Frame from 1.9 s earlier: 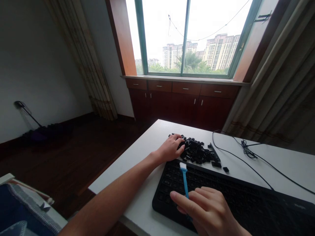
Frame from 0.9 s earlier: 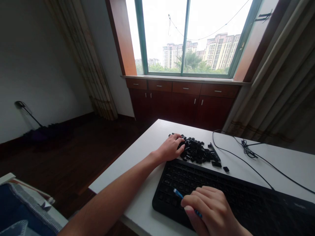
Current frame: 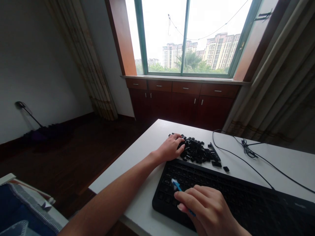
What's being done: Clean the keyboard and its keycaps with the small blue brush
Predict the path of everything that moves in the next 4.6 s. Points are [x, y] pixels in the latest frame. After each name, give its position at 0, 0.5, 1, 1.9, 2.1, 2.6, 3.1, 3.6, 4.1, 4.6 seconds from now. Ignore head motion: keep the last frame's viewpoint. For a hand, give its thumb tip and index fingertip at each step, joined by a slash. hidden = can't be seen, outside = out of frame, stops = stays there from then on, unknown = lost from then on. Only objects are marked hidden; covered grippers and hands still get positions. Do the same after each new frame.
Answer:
small blue brush with white bristles: [182, 195] [185, 199] [186, 205] [183, 191] [183, 192] [188, 185] [184, 191] [182, 192] [183, 193] [183, 190]
right hand: [183, 203]/[176, 198] [186, 205]/[183, 208] [192, 216]/[183, 204] [188, 202]/[183, 203] [188, 201]/[183, 203] [194, 195]/[186, 189] [187, 199]/[177, 191] [188, 199]/[177, 191] [187, 202]/[179, 193] [189, 198]/[178, 190]

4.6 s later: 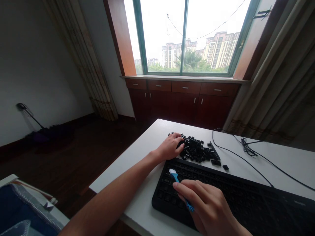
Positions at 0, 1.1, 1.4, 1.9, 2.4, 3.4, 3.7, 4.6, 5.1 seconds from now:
small blue brush with white bristles: [181, 187] [181, 190] [180, 189] [180, 189] [182, 187] [178, 192] [179, 191] [175, 199] [178, 190]
right hand: [187, 196]/[176, 188] [185, 199]/[175, 190] [186, 194]/[176, 189] [187, 195]/[176, 186] [187, 195]/[175, 185] [185, 196]/[173, 189] [185, 197]/[173, 190] [178, 206]/[175, 205] [182, 196]/[176, 195]

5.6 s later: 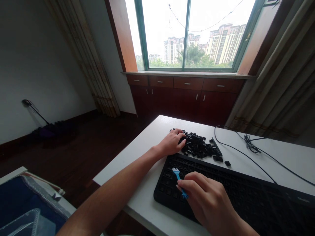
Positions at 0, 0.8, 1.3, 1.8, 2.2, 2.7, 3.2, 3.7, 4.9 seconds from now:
small blue brush with white bristles: [180, 182] [187, 173] [182, 179] [185, 179] [181, 181] [186, 178] [179, 184] [182, 188] [183, 179]
right hand: [187, 188]/[180, 187] [192, 178]/[188, 173] [186, 189]/[179, 181] [190, 189]/[180, 180] [185, 189]/[178, 183] [191, 188]/[183, 178] [185, 193]/[176, 186] [187, 201]/[178, 195] [188, 185]/[179, 177]

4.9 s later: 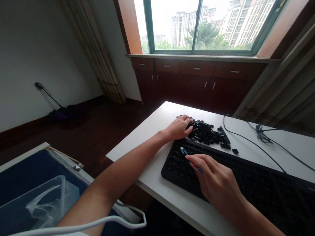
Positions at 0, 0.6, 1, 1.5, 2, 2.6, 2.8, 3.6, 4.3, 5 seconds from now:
small blue brush with white bristles: [191, 160] [193, 152] [194, 152] [198, 149] [195, 151] [192, 156] [192, 155] [195, 162] [203, 171] [200, 163]
right hand: [196, 166]/[188, 157] [199, 159]/[190, 147] [197, 165]/[188, 150] [200, 161]/[191, 147] [197, 163]/[189, 152] [193, 165]/[186, 154] [194, 163]/[187, 151] [201, 164]/[194, 167] [207, 169]/[203, 178] [200, 168]/[191, 160]

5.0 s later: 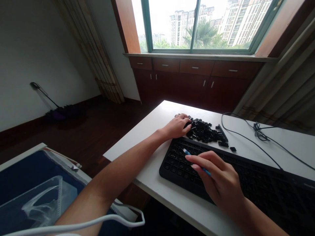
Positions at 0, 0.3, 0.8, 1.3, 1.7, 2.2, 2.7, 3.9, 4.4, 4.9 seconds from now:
small blue brush with white bristles: [196, 161] [198, 169] [191, 165] [190, 159] [198, 172] [191, 169] [191, 164] [186, 168] [186, 166] [186, 165]
left hand: [192, 126]/[192, 122] [192, 126]/[192, 122] [192, 126]/[192, 122] [192, 126]/[192, 122] [192, 127]/[192, 122] [192, 126]/[192, 122] [192, 125]/[192, 120] [191, 124]/[195, 117] [189, 123]/[189, 117] [185, 123]/[189, 117]
right hand: [196, 167]/[187, 158] [203, 171]/[194, 170] [196, 173]/[186, 166] [194, 167]/[184, 160] [198, 162]/[192, 170] [195, 173]/[187, 169] [193, 170]/[185, 168] [188, 180]/[179, 175] [188, 177]/[179, 171] [188, 177]/[179, 170]

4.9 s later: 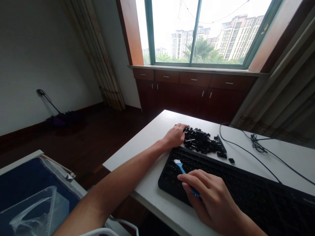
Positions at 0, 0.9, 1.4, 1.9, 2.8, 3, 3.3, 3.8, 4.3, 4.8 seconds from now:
small blue brush with white bristles: [186, 176] [187, 166] [188, 168] [193, 173] [193, 171] [196, 175] [192, 167] [189, 168] [201, 186] [200, 174]
left hand: [185, 132]/[189, 127] [188, 132]/[193, 128] [191, 136]/[193, 131] [192, 137]/[192, 133] [191, 135]/[193, 133] stops
right hand: [188, 188]/[179, 181] [191, 176]/[183, 167] [192, 173]/[186, 170] [196, 177]/[189, 173] [196, 173]/[190, 175] [199, 175]/[193, 178] [196, 174]/[189, 168] [193, 175]/[186, 168] [200, 180]/[199, 186] [204, 176]/[198, 179]

